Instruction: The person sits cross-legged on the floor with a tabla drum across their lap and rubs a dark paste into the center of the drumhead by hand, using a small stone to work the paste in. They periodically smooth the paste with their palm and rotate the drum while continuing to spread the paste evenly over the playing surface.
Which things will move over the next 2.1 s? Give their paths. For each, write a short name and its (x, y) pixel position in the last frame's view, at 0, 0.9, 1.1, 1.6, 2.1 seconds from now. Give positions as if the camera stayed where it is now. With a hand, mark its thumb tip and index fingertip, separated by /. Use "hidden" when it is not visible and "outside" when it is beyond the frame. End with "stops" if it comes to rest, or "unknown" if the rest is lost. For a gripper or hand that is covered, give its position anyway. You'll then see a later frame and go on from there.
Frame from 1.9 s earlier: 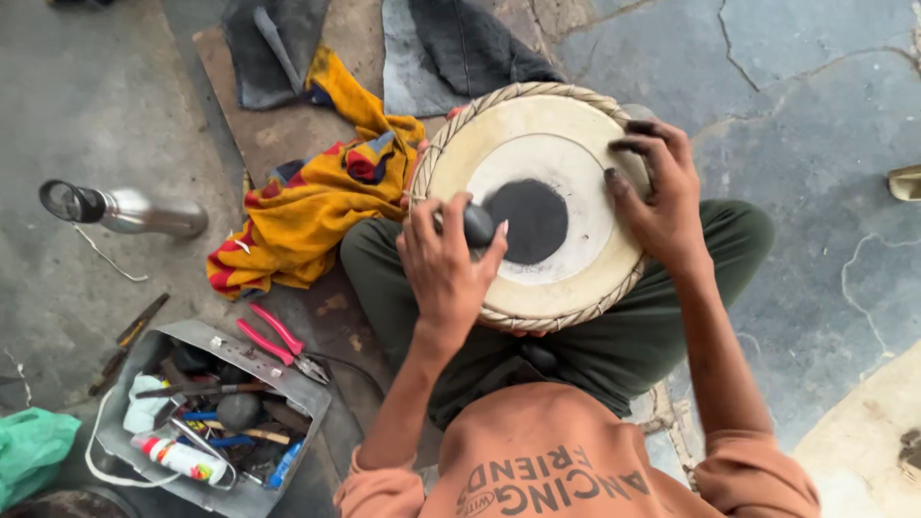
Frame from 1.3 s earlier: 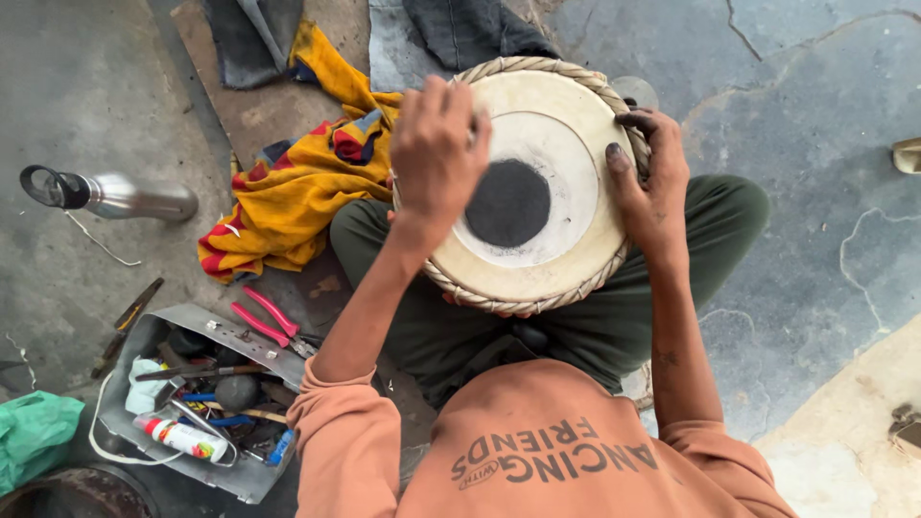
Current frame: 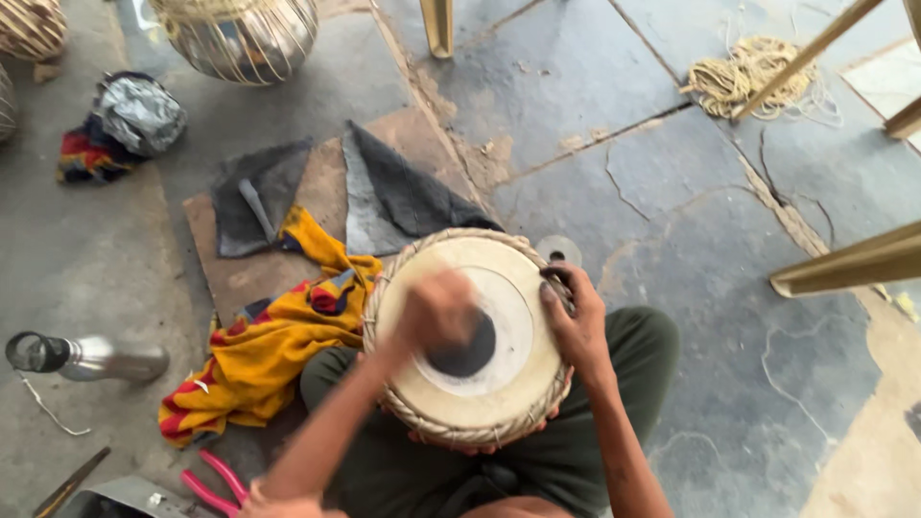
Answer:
left hand: (472, 299)/(462, 309) (511, 384)/(498, 388) (466, 287)/(455, 295) (513, 414)/(501, 416) (501, 345)/(490, 347)

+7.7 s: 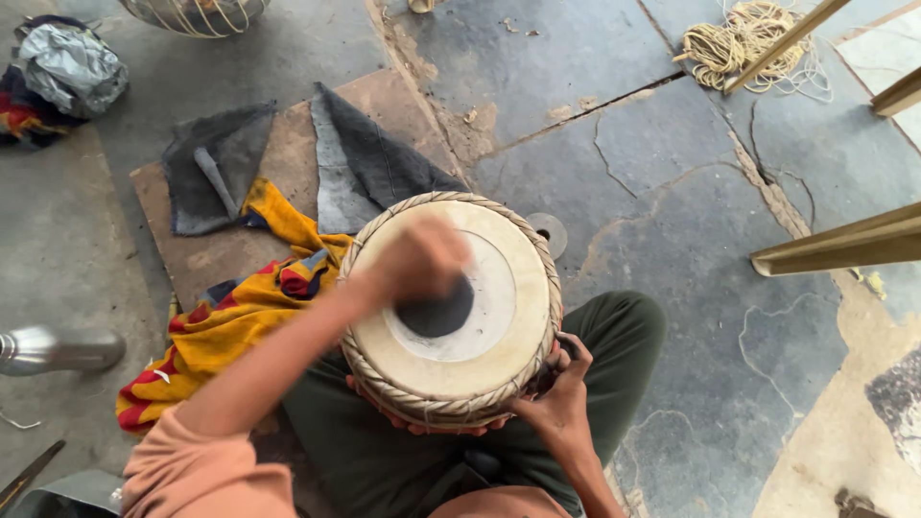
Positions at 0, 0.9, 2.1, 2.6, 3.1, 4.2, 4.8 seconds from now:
tabla drum with cream head and orange pegs: (450, 308) (416, 299) (432, 296) (436, 304) (449, 317) (449, 317) (435, 315)
right hand: (506, 390)/(564, 337) (480, 385)/(535, 318) (488, 386)/(548, 329) (493, 395)/(552, 348) (540, 380)/(564, 356) (506, 401)/(567, 352) (514, 372)/(546, 339)

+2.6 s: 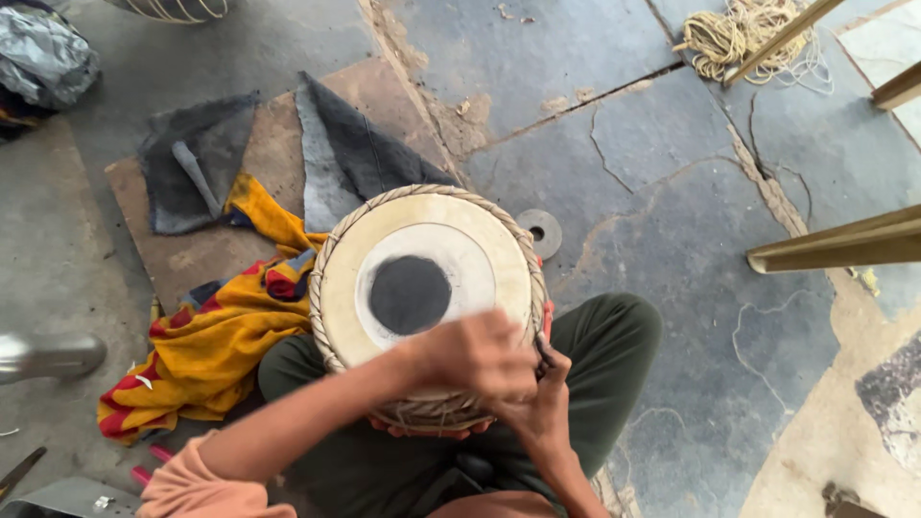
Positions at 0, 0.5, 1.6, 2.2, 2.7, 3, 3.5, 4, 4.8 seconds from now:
tabla drum with cream head and orange pegs: (427, 304) (441, 317) (441, 317) (426, 315) (423, 326) (435, 324) (445, 324) (447, 319) (446, 314)
left hand: (484, 321)/(483, 321) (485, 330)/(478, 333) (477, 318)/(471, 315) (451, 340)/(433, 348) (408, 312)/(391, 321) (458, 374)/(440, 380) (444, 325)/(429, 330) (429, 290)/(421, 290) (471, 336)/(457, 341)
right hand: (486, 396)/(546, 348) (533, 382)/(558, 356) (499, 402)/(561, 353) (507, 375)/(540, 339) (483, 410)/(534, 353) (497, 413)/(551, 365) (508, 407)/(564, 353) (504, 402)/(561, 350) (513, 381)/(562, 342)

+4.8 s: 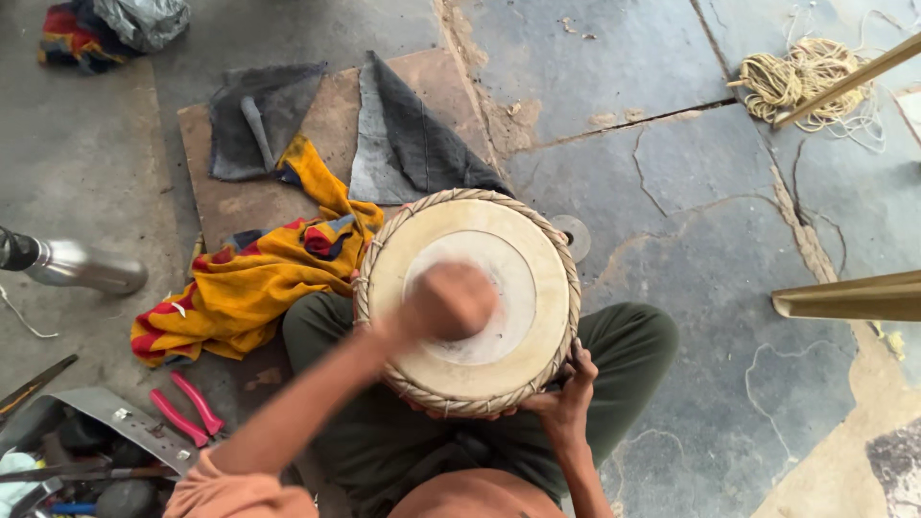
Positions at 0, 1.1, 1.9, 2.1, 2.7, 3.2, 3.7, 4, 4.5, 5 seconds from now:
tabla drum with cream head and orange pegs: (468, 302) (478, 298) (479, 295) (481, 296) (488, 296) (477, 298) (480, 296) (485, 296) (490, 289) (492, 292)
small dark polishing stone: hidden hidden hidden hidden (466, 221) (474, 331) (427, 311) (454, 276) (455, 302) hidden
left hand: (492, 322)/(478, 323) (552, 351)/(542, 348) (523, 289)/(507, 289) (517, 315)/(506, 313) (485, 248)/(476, 246) (491, 321)/(477, 324) (411, 332)/(419, 300) (446, 386)/(389, 331) (495, 401)/(413, 324) (498, 404)/(418, 319)
right hand: (522, 378)/(577, 347) (522, 381)/(594, 333) (525, 378)/(599, 323) (556, 365)/(600, 322) (523, 377)/(602, 333) (548, 393)/(603, 392) (435, 322)/(437, 281) (448, 283)/(451, 244) (440, 297)/(456, 247) (445, 276)/(448, 258)

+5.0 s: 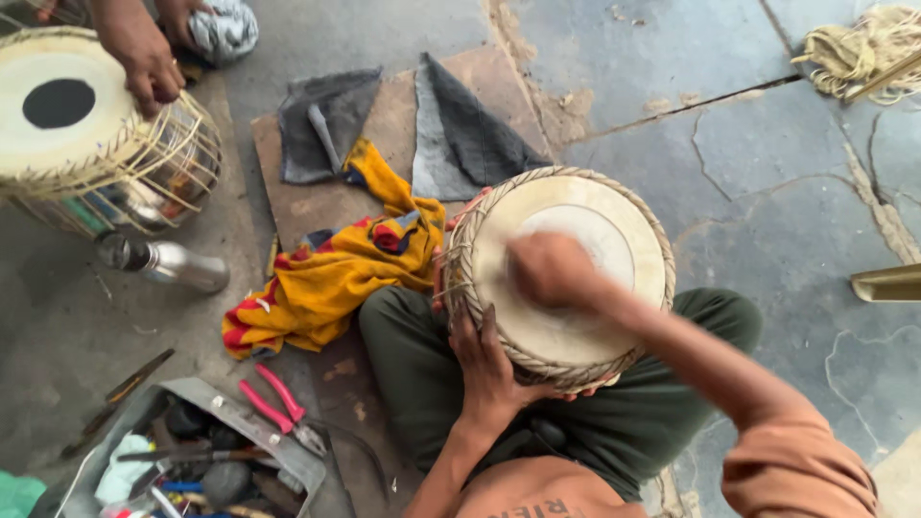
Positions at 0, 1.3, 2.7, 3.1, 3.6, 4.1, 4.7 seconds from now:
tabla drum with cream head and orange pegs: (558, 281) (556, 273) (568, 266) (567, 267) (563, 268) (571, 264) (563, 278)
left hand: (569, 390)/(489, 308) (574, 379)/(494, 295) (590, 359)/(512, 277) (584, 361)/(509, 278) (582, 362)/(504, 282) (586, 363)/(499, 292) (583, 382)/(493, 304)
right hand: (510, 267)/(512, 248) (524, 247)/(524, 209) (562, 249)/(558, 224) (564, 252)/(554, 214) (551, 221)/(562, 202) (532, 253)/(526, 220) (528, 274)/(510, 261)

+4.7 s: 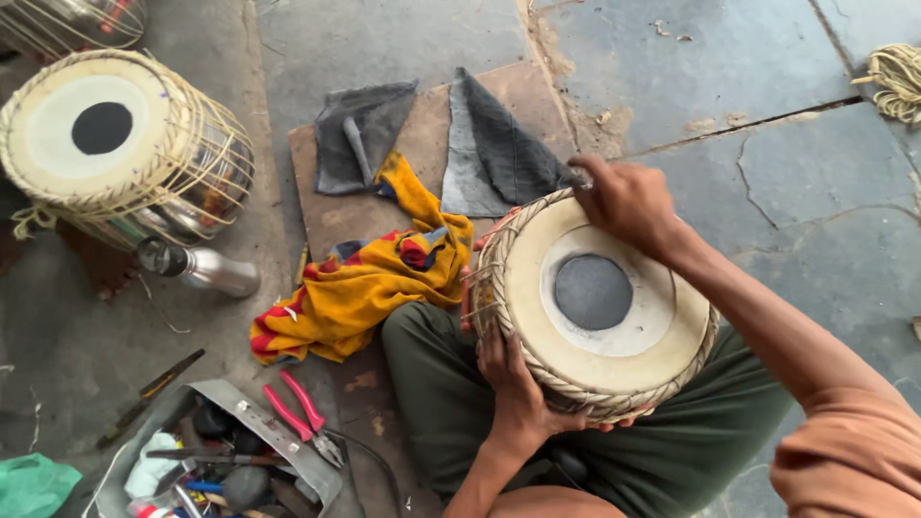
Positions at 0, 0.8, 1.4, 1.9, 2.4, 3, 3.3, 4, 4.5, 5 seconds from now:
tabla drum with cream head and orange pegs: (593, 305) (590, 307) (590, 309) (591, 303) (581, 311) (573, 313) (570, 313) (568, 314) (570, 308) (575, 305)
small dark polishing stone: (580, 180) (560, 294) hidden hidden hidden hidden hidden hidden (486, 157) (521, 197)
left hand: (609, 414)/(519, 329) (530, 400)/(489, 304) (597, 415)/(511, 321) (597, 417)/(516, 321) (566, 328)/(549, 292) (603, 279)/(596, 271) (624, 353)/(619, 352) (622, 328)/(624, 320) (519, 149)/(516, 145) (563, 197)/(536, 201)
right hand: (557, 297)/(538, 283) (565, 301)/(561, 276) (559, 264)/(554, 230) (580, 218)/(593, 197) (602, 269)/(587, 225) (628, 259)/(633, 226) (628, 260)/(631, 228) (634, 260)/(633, 234) (634, 267)/(635, 237) (587, 413)/(600, 349)

